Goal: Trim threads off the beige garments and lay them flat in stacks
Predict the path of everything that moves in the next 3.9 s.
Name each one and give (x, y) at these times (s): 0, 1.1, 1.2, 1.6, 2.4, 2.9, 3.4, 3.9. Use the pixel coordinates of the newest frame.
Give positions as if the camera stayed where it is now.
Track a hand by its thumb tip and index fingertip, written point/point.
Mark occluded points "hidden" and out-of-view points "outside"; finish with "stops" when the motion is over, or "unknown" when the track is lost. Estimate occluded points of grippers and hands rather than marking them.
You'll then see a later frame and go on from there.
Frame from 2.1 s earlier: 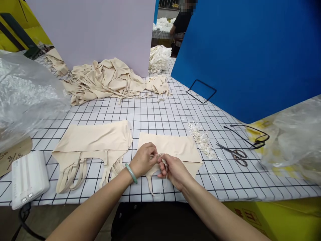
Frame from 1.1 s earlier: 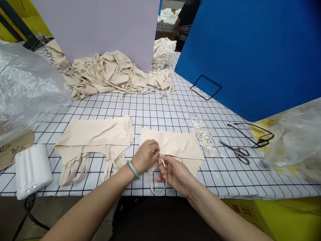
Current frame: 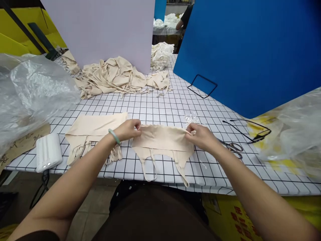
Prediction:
beige strappy camisole: (163, 140) (94, 136) (96, 135) (97, 131) (97, 126) stops
beige strappy camisole: (159, 80) (159, 80) (159, 80) (159, 80) (159, 80) (148, 120) (146, 137) (171, 160)
left hand: (139, 131)/(137, 131) (79, 123)/(77, 124) (78, 122)/(78, 122) (82, 121)/(84, 115) (150, 108)/(147, 103) (144, 109)/(139, 106) (128, 140)/(139, 130) (141, 142)/(140, 141)
right hand: (187, 134)/(188, 133) (116, 120)/(119, 120) (117, 120)/(119, 119) (116, 119)/(116, 110) (153, 93)/(150, 90) (148, 128)/(147, 134) (137, 172)/(139, 159) (197, 134)/(194, 136)

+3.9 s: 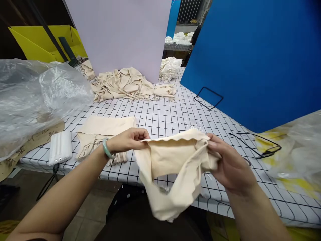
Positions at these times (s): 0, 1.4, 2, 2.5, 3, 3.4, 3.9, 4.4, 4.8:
beige strappy camisole: (176, 167) (162, 143) (165, 138) (160, 137) (163, 135) stops
left hand: (149, 145)/(148, 144) (143, 132)/(144, 132) (143, 130)/(145, 126) (139, 138)/(141, 134) (158, 150)/(165, 145) (182, 174)/(189, 177) (181, 172)/(191, 172) (181, 175)/(191, 172) (183, 177)/(190, 175)
right hand: (204, 141)/(200, 143) (180, 131)/(183, 132) (186, 129)/(187, 127) (171, 136)/(174, 127) (194, 170)/(192, 169) (187, 191)/(181, 186) (192, 190)/(187, 181) (186, 191)/(182, 182) (185, 189)/(185, 182)

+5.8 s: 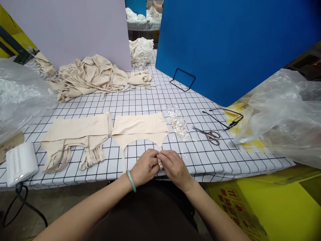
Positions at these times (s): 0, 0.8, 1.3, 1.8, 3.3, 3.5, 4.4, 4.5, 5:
left hand: (161, 162)/(161, 169) (160, 155)/(164, 152) (151, 144)/(153, 145) (149, 139)/(150, 141) (148, 128)/(150, 131) (148, 127)/(150, 130) (146, 125)/(151, 127) (147, 123)/(152, 125) (157, 130)/(159, 120)
right hand: (164, 159)/(155, 155) (162, 134)/(159, 138) (152, 144)/(158, 155) (154, 138)/(156, 147) (149, 128)/(152, 134) (147, 126)/(150, 132) (152, 128)/(153, 131) (154, 133)/(157, 133) (167, 153)/(165, 149)

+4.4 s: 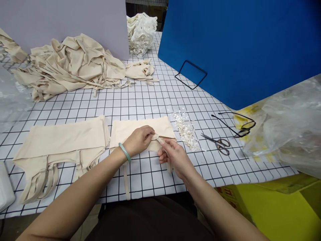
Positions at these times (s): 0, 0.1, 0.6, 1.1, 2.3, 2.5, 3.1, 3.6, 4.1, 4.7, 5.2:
beige strappy camisole: (143, 131) (143, 132) (142, 135) (148, 134) (142, 150) (140, 148) (138, 151) (133, 155) (140, 143) (135, 152) (140, 143)
left hand: (151, 135)/(156, 137) (152, 133)/(157, 133) (163, 139)/(165, 126) (146, 137)/(146, 124) (126, 207)/(133, 201) (128, 206)/(134, 201) (126, 205)/(135, 198) (118, 201)/(123, 188) (109, 181)/(115, 179) (119, 180)/(122, 184) (126, 153)/(130, 152)
right hand: (159, 141)/(160, 142) (163, 149)/(165, 145) (179, 174)/(175, 166) (153, 131)/(155, 117) (132, 228)/(136, 236) (135, 230)/(136, 222) (140, 236)/(135, 222) (120, 174)/(122, 180) (130, 172)/(134, 174) (124, 178)/(124, 172) (133, 158)/(136, 158)

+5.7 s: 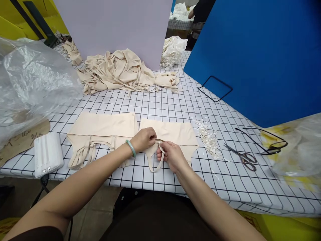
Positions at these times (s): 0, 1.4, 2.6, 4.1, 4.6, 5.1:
beige strappy camisole: (169, 135) (167, 133) (168, 134) (100, 134) (103, 130) (99, 129)
left hand: (153, 138)/(155, 142) (153, 137)/(155, 139) (147, 127)/(142, 123) (80, 114)/(80, 111) (93, 126)/(90, 115) (154, 105)/(151, 100)
right hand: (159, 144)/(162, 146) (160, 139)/(160, 140) (185, 125)/(189, 126) (129, 119)/(131, 119) (118, 125)/(121, 116) (156, 97)/(153, 96)

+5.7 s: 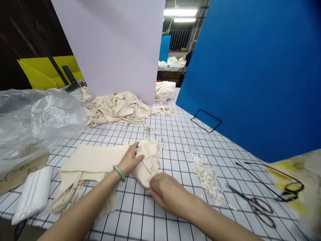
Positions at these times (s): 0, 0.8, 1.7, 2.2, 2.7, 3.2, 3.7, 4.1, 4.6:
beige strappy camisole: (148, 161) (152, 186) (156, 172) (162, 172) (185, 179) (162, 170) (159, 171) (159, 171) (175, 176)
left hand: (143, 154)/(139, 142) (141, 185)/(135, 184) (132, 164)/(135, 157) (127, 162)/(136, 150) (141, 192)/(146, 177) (147, 175)/(151, 169) (143, 180)/(143, 182) (135, 185)/(134, 185) (143, 181)/(145, 175)
right hand: (150, 190)/(153, 195) (161, 194)/(160, 189) (187, 175)/(188, 173) (134, 177)/(135, 179) unknown

